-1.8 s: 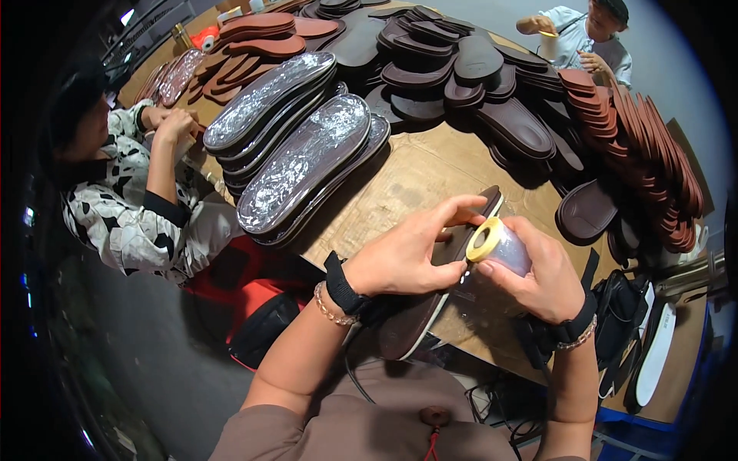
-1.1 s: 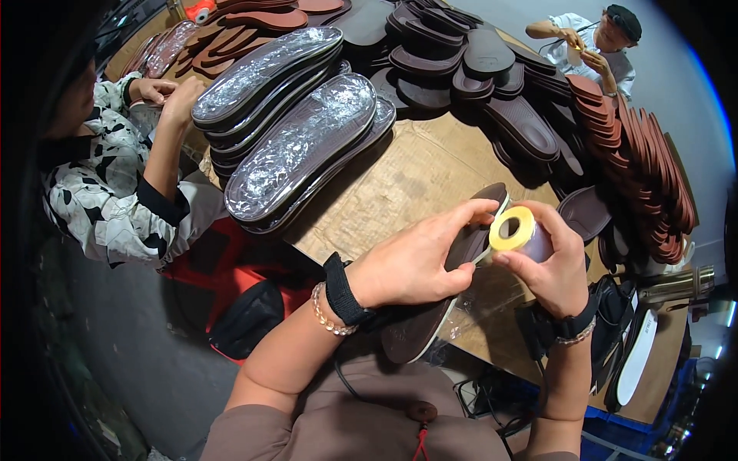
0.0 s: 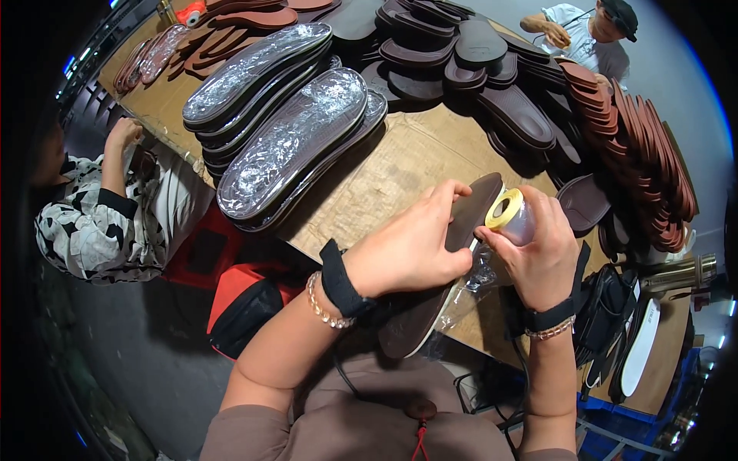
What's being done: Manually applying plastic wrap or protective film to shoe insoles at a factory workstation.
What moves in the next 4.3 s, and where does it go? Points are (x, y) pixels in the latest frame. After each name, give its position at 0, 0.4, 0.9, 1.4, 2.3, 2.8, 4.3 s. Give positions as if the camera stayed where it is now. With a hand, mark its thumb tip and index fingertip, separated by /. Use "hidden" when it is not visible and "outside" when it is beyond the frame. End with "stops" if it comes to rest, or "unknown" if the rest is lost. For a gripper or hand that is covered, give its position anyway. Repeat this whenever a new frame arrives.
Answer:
dark brown insole with white edge: (438, 272) (441, 269) (443, 274) (441, 273) (427, 262) (432, 285) (435, 293)
roll of clear film with yellow core: (513, 216) (512, 218) (532, 215) (527, 206) (513, 212) (518, 230) (531, 218)
left hand: (465, 252)/(467, 192) (473, 238)/(460, 191) (474, 244)/(461, 198) (474, 243)/(462, 197) (469, 235)/(492, 168) (467, 251)/(492, 191) (470, 254)/(493, 192)
right hand: (483, 231)/(521, 189) (484, 233)/(521, 191) (502, 230)/(536, 201) (503, 215)/(538, 187) (489, 220)/(525, 194) (494, 246)/(529, 200) (512, 230)/(543, 190)

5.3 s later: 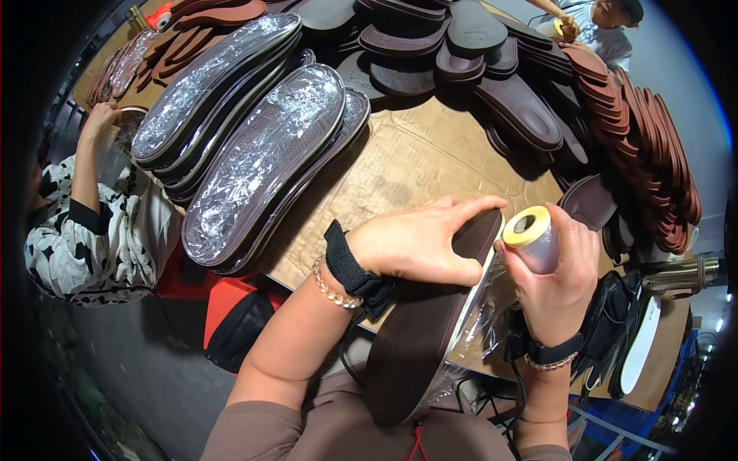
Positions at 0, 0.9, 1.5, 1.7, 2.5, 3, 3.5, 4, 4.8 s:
dark brown insole with white edge: (430, 317) (429, 311) (437, 313) (439, 317) (457, 318) (447, 320) (451, 325) stops
roll of clear film with yellow core: (533, 237) (533, 230) (530, 219) (532, 215) (613, 202) (602, 248) (607, 258) stops
left hand: (467, 273)/(492, 200) (487, 247)/(492, 205) (495, 236)/(486, 200) (496, 235)/(486, 198) (490, 242)/(482, 200) (484, 241)/(474, 201) (477, 261)/(476, 205) stops
right hand: (512, 249)/(548, 208) (509, 242)/(544, 200) (510, 228)/(543, 186) (511, 221)/(545, 185) (644, 198)/(627, 194) (596, 265)/(603, 232) (513, 241)/(510, 227) (496, 240)/(503, 233) (497, 247)/(503, 236)

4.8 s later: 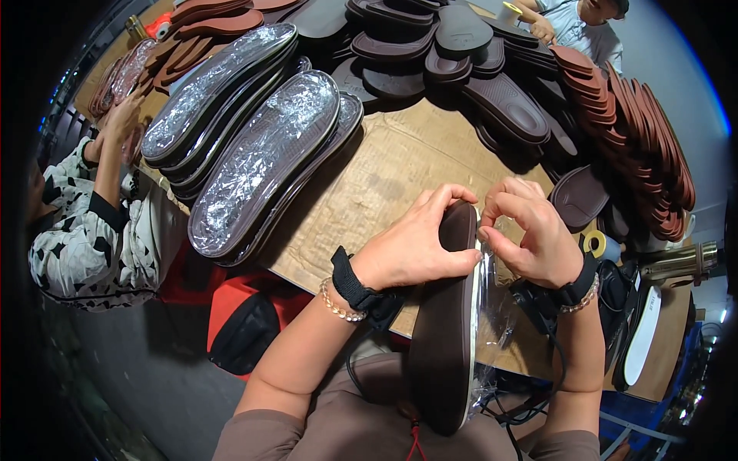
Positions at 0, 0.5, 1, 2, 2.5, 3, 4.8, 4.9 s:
dark brown insole with white edge: (447, 317) (448, 318) (449, 315) (498, 273) (494, 272) (495, 272) (490, 302) (488, 300)
left hand: (471, 255)/(468, 197) (473, 257)/(469, 198) (468, 238)/(460, 198) (455, 218)/(418, 190) (434, 205)/(406, 192) (446, 228)/(401, 199) (400, 323)/(390, 224) (402, 323)/(395, 228)
right hand: (488, 236)/(494, 225) (487, 236)/(493, 224) (515, 223)/(528, 200) (541, 332)/(572, 334) (543, 327)/(573, 329) (543, 327)/(574, 328) (559, 321)/(582, 311) (561, 319)/(583, 309)

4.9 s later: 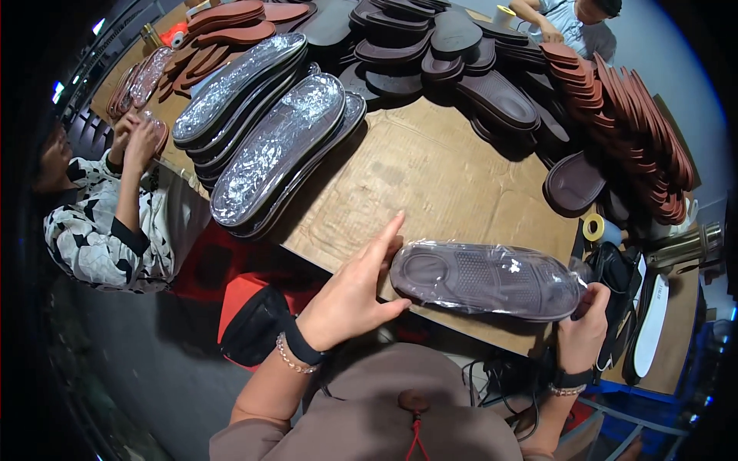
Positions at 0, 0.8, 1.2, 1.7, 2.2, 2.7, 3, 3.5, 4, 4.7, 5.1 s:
left hand: (404, 299)/(396, 207) (431, 305)/(432, 230) (447, 237)/(438, 231) (445, 229)/(436, 228) (453, 225)/(441, 223) (453, 222)/(442, 219) (454, 218)/(442, 216) (413, 227)/(402, 230) (412, 278)/(400, 272) (408, 278)/(397, 274) (428, 296)/(421, 294)
right hand: (564, 302)/(585, 290) (500, 300)/(501, 277) (498, 303)/(496, 271) (487, 310)/(485, 282) (459, 277)/(462, 249) (455, 272)/(465, 269) (470, 291)/(476, 280) (473, 298)/(467, 293) (471, 295)/(464, 290) (460, 289)/(454, 282) (459, 286)/(454, 280)

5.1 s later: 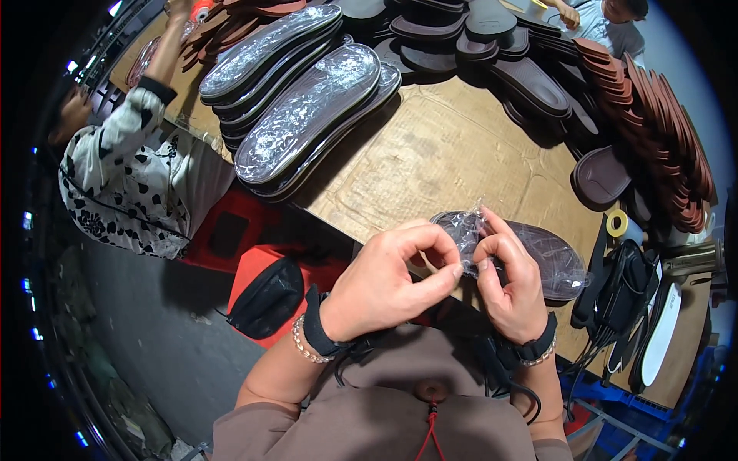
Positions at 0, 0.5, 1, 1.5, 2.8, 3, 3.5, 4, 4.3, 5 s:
left hand: (455, 270)/(447, 267) (490, 263)/(488, 249) (505, 240)/(500, 214) (473, 173)/(483, 168) (479, 244)/(482, 234) (481, 240)/(483, 231) (486, 248)/(483, 238) (501, 260)/(490, 251) (503, 259)/(490, 243) (501, 263)/(505, 248)
right hand: (484, 264)/(480, 257) (505, 270)/(502, 264) (485, 266)/(502, 259) (488, 273)/(508, 262) (481, 299)/(527, 239) (477, 307)/(504, 264) (494, 288)/(504, 282) (505, 275)/(512, 268) (511, 259)/(513, 249) (502, 254)/(514, 241)

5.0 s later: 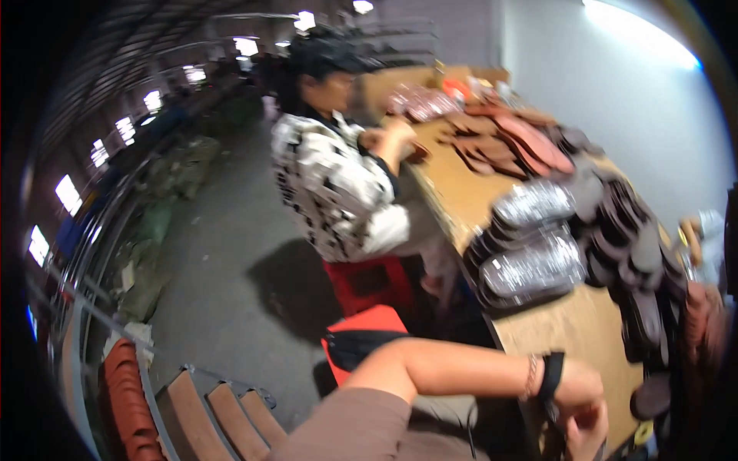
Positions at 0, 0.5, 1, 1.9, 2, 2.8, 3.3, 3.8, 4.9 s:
dark brown insole with white edge: (585, 404) (585, 405) (590, 401) (597, 406) (597, 407) (585, 425) hidden hidden (593, 414)
left hand: (564, 414)/(572, 406) (563, 398)/(567, 395) (563, 398)/(568, 392) (563, 392)/(567, 388) (563, 392)/(567, 388) (562, 404)/(562, 399) (579, 394)/(583, 387) (580, 398)/(583, 390) (545, 412)/(554, 396)
right hand: (565, 411)/(576, 406) (544, 423)/(566, 403) (547, 415)/(563, 413) (566, 455)/(595, 440) (566, 455)/(593, 442) (613, 443)/(615, 444) (569, 400)/(576, 386) (576, 382)/(577, 369) (580, 432)/(588, 426)

